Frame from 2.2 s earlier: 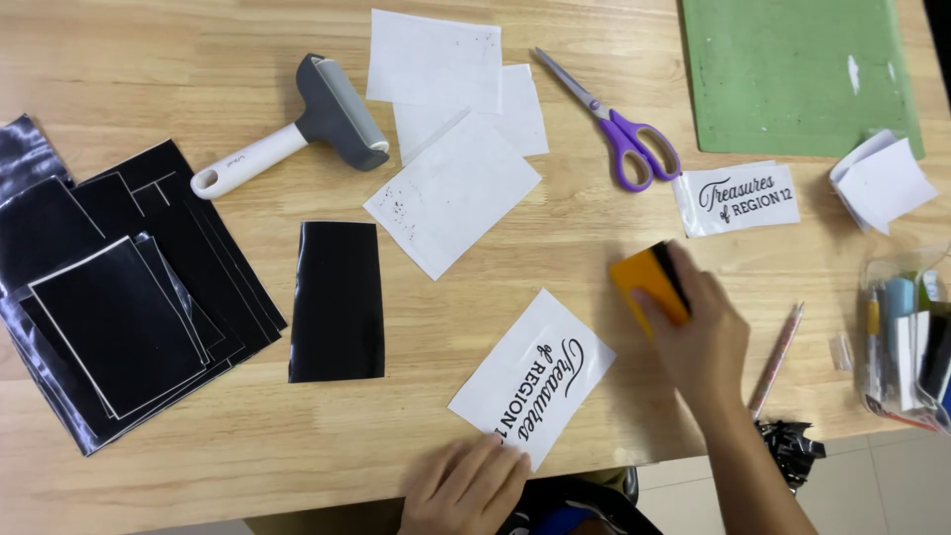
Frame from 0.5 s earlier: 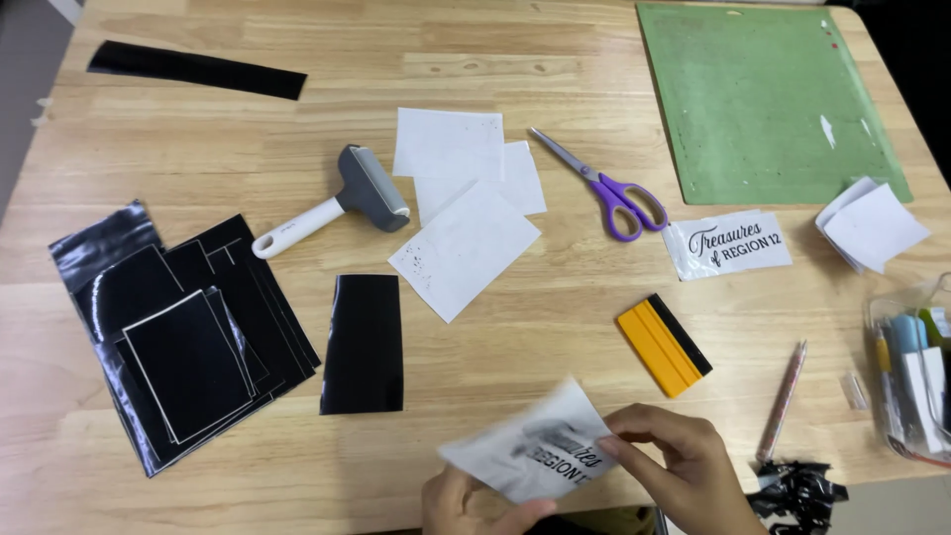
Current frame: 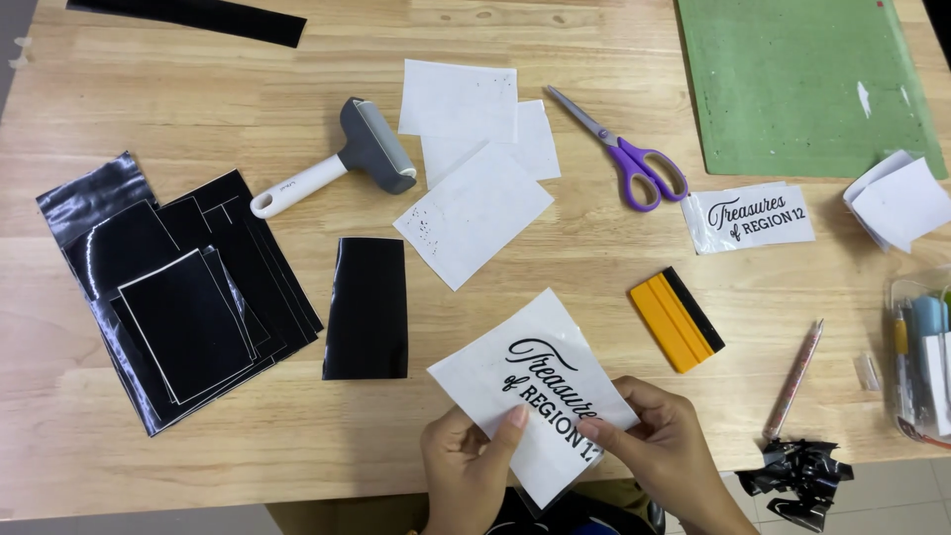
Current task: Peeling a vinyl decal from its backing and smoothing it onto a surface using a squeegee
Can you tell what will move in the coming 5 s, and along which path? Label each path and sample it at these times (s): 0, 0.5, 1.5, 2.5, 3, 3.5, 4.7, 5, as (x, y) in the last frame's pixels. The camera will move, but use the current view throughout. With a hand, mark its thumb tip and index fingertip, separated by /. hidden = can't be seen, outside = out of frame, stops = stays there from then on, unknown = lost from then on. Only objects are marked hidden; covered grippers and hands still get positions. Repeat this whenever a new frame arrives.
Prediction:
large white lettered decal sheet: (535, 394) (554, 472) (547, 438) (529, 392) (525, 392) (529, 396) (768, 252) (778, 239)
left hand: (520, 412)/(523, 405) (529, 438)/(526, 393) (545, 414)/(553, 418) (556, 426)/(528, 406) (545, 426)/(526, 366) (563, 459)/(501, 363) (410, 419)/(409, 394) (409, 405)/(389, 367)
right hand: (579, 424)/(583, 415) (627, 426)/(612, 350) (577, 369)/(575, 389) (607, 350)/(606, 367) (552, 402)/(532, 372) (566, 436)/(570, 370) (808, 243)/(830, 210) (796, 239)/(823, 202)

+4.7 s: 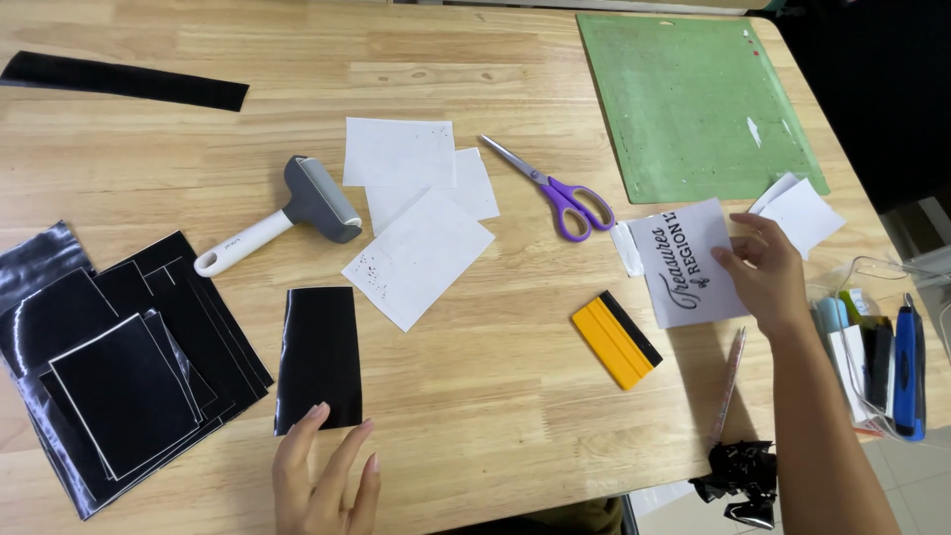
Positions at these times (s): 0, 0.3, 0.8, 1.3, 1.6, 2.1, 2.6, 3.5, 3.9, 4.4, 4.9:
small black vinyl rectangle: (319, 360) (319, 357) (377, 405) (437, 427) (450, 406) (450, 400) (452, 401) (464, 395) stops
white sheet with dark specks: (418, 259) (418, 259) (418, 259) (418, 259) (418, 259) (418, 259) (418, 259) (443, 271) (386, 316) (377, 370) (431, 185)
white sheet with faint specks: (400, 153) (400, 153) (400, 153) (400, 153) (400, 153) (400, 153) (400, 153) (400, 153) (400, 153) (408, 177) (431, 191)
plain white backing sheet: (453, 190) (453, 190) (453, 190) (453, 190) (453, 190) (453, 190) (453, 190) (453, 190) (453, 190) (429, 224) (482, 247)
left hand: (366, 451)/(364, 427) (366, 438)/(344, 402) (428, 487)/(400, 430) (510, 498)/(471, 444) (447, 467)/(427, 410) (517, 491)/(470, 433) (489, 486)/(447, 431) (436, 344)/(431, 318) (340, 386)/(345, 377) (326, 409)/(328, 427) (330, 267)/(337, 284)
right hand: (717, 252)/(731, 223) (710, 250)/(727, 216) (628, 316)/(631, 269) (492, 426)/(477, 393) (514, 425)/(499, 406) (600, 377)/(593, 369) (508, 454)/(500, 409) (556, 371)/(551, 355) (492, 258)/(487, 234) (462, 270)/(460, 238) (477, 297)/(511, 223)

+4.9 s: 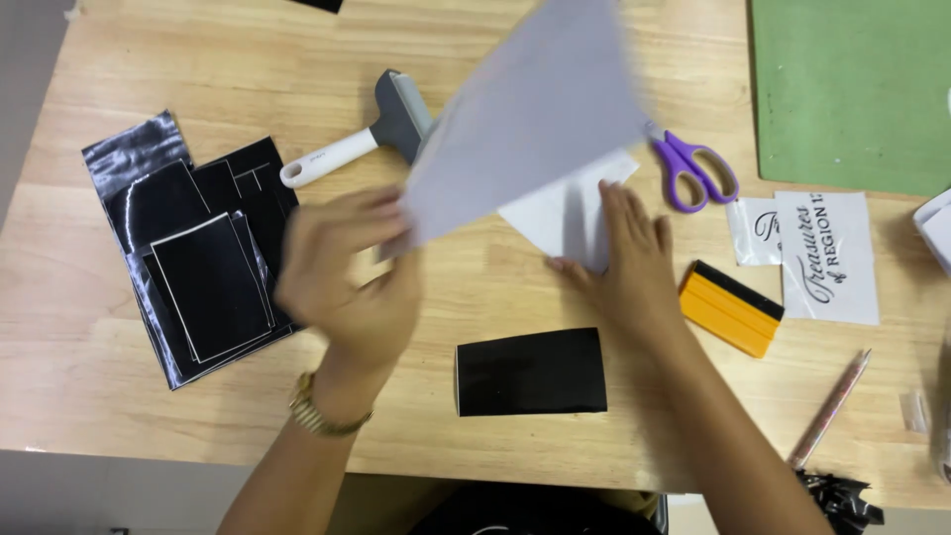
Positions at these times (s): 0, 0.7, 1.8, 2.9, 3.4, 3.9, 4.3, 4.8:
white sheet with dark specks: (535, 126) (555, 94) (536, 99) stops
white sheet with faint specks: (527, 133) (550, 155) (511, 143) stops
plain white backing sheet: (572, 208) (662, 202) (623, 331) (565, 364) (540, 384) (578, 383) (582, 297) (705, 211)
clear transfer film: hidden hidden hidden hidden hidden hidden (551, 237) (480, 184)
left hand: (404, 206)/(409, 227) (535, 159)/(521, 139) (562, 253)/(571, 235) (581, 271)/(571, 268) (593, 298)/(590, 295) (581, 291)/(575, 288) (491, 222)/(477, 220) (388, 171)/(377, 179)
right hand: (551, 261)/(607, 185) (702, 244)/(694, 221) (615, 302)/(612, 241) (591, 304)/(583, 275) (600, 305)/(615, 307) (627, 312)/(639, 304) (655, 279)/(673, 272) (769, 225)/(793, 227)

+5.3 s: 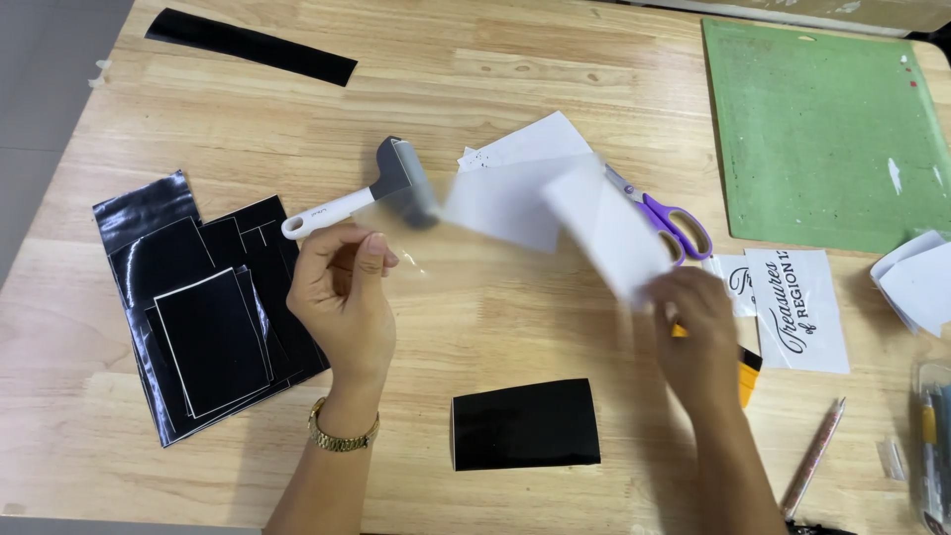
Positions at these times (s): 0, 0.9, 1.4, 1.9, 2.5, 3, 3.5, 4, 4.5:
plain white backing sheet: (609, 230) (551, 241) stops
clear transfer film: (468, 226) (539, 436) (543, 425) (527, 416) stops
left hand: (376, 233)/(368, 242) (484, 458)/(465, 464) (476, 430)/(467, 447) (465, 427)/(460, 420) (504, 435)/(475, 410) (493, 434)/(475, 404) (490, 435)/(475, 403) (490, 437)/(473, 406) (575, 480)/(567, 415)
right hand: (673, 302)/(654, 297) (626, 427)/(628, 439) (602, 414)/(605, 425) (580, 410)/(592, 423) (578, 406)/(590, 424) stops

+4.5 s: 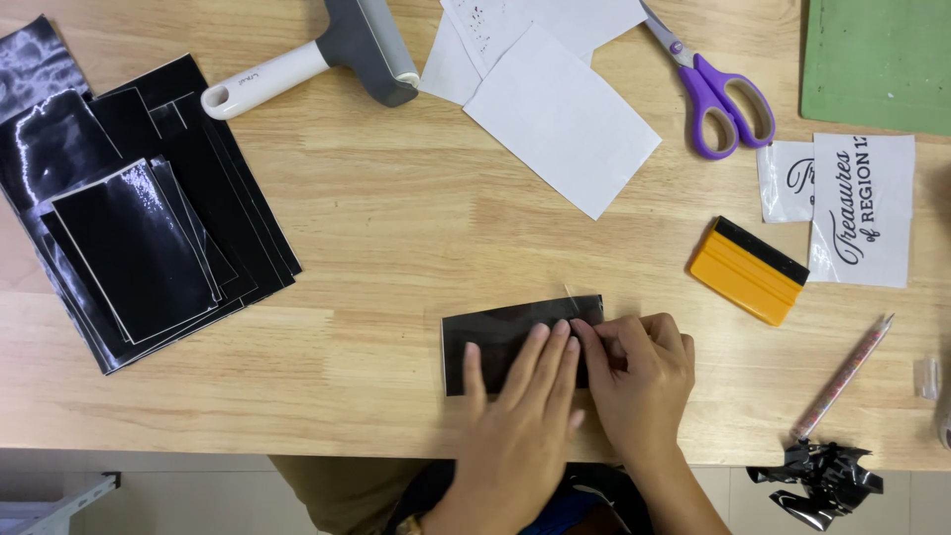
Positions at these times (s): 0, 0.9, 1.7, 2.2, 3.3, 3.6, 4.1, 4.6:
clear transfer film: (520, 342) (521, 340) (504, 342) (508, 341) (515, 361) (513, 370) (512, 378) (527, 353)
left hand: (575, 407)/(571, 339) (598, 435)/(568, 357) (590, 441)/(562, 366) (571, 435)/(557, 374) (557, 445)/(533, 382) (556, 446)/(527, 403) (555, 446)/(541, 379) (556, 444)/(543, 377)
right hand: (579, 321)/(597, 341) (576, 324)/(586, 332) (568, 358)/(558, 357) (569, 382)/(552, 374) (564, 419)/(535, 401) (566, 422)/(536, 403) (574, 427)/(549, 426) (597, 357)/(601, 348)

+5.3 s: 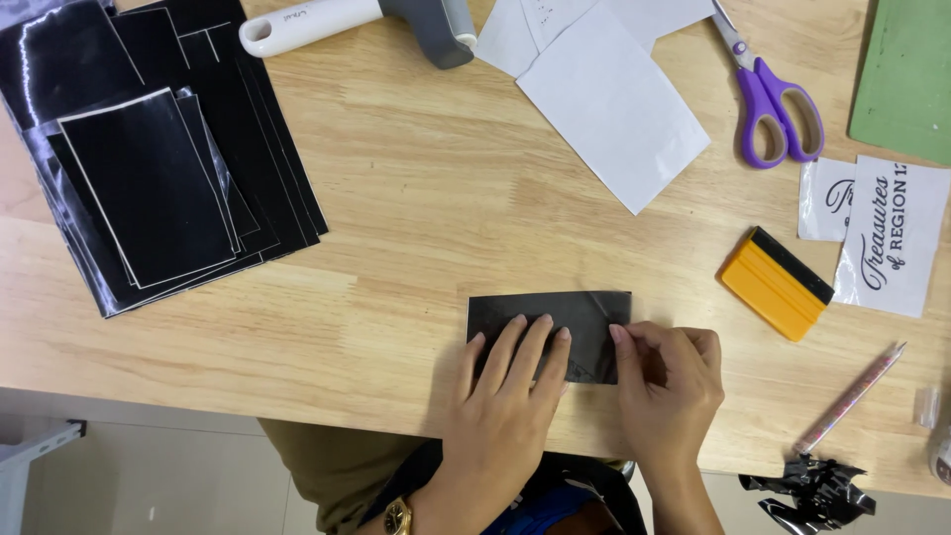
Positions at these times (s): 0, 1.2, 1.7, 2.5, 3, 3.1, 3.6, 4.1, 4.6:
left hand: (562, 375)/(563, 335) (494, 368)/(474, 287) (470, 410)/(475, 349) (459, 388)/(468, 386) (466, 361)/(466, 377) (472, 359)/(468, 370) (474, 390)/(468, 368) (458, 411)/(450, 396) (453, 400)/(449, 393)
right hand: (616, 328)/(624, 332) (549, 382)/(594, 295) (611, 330)/(648, 272) (516, 409)/(512, 390) (488, 406)/(503, 381) (472, 399)/(497, 375) (484, 375)/(487, 380) (482, 377)/(480, 379) (499, 366)/(493, 377)

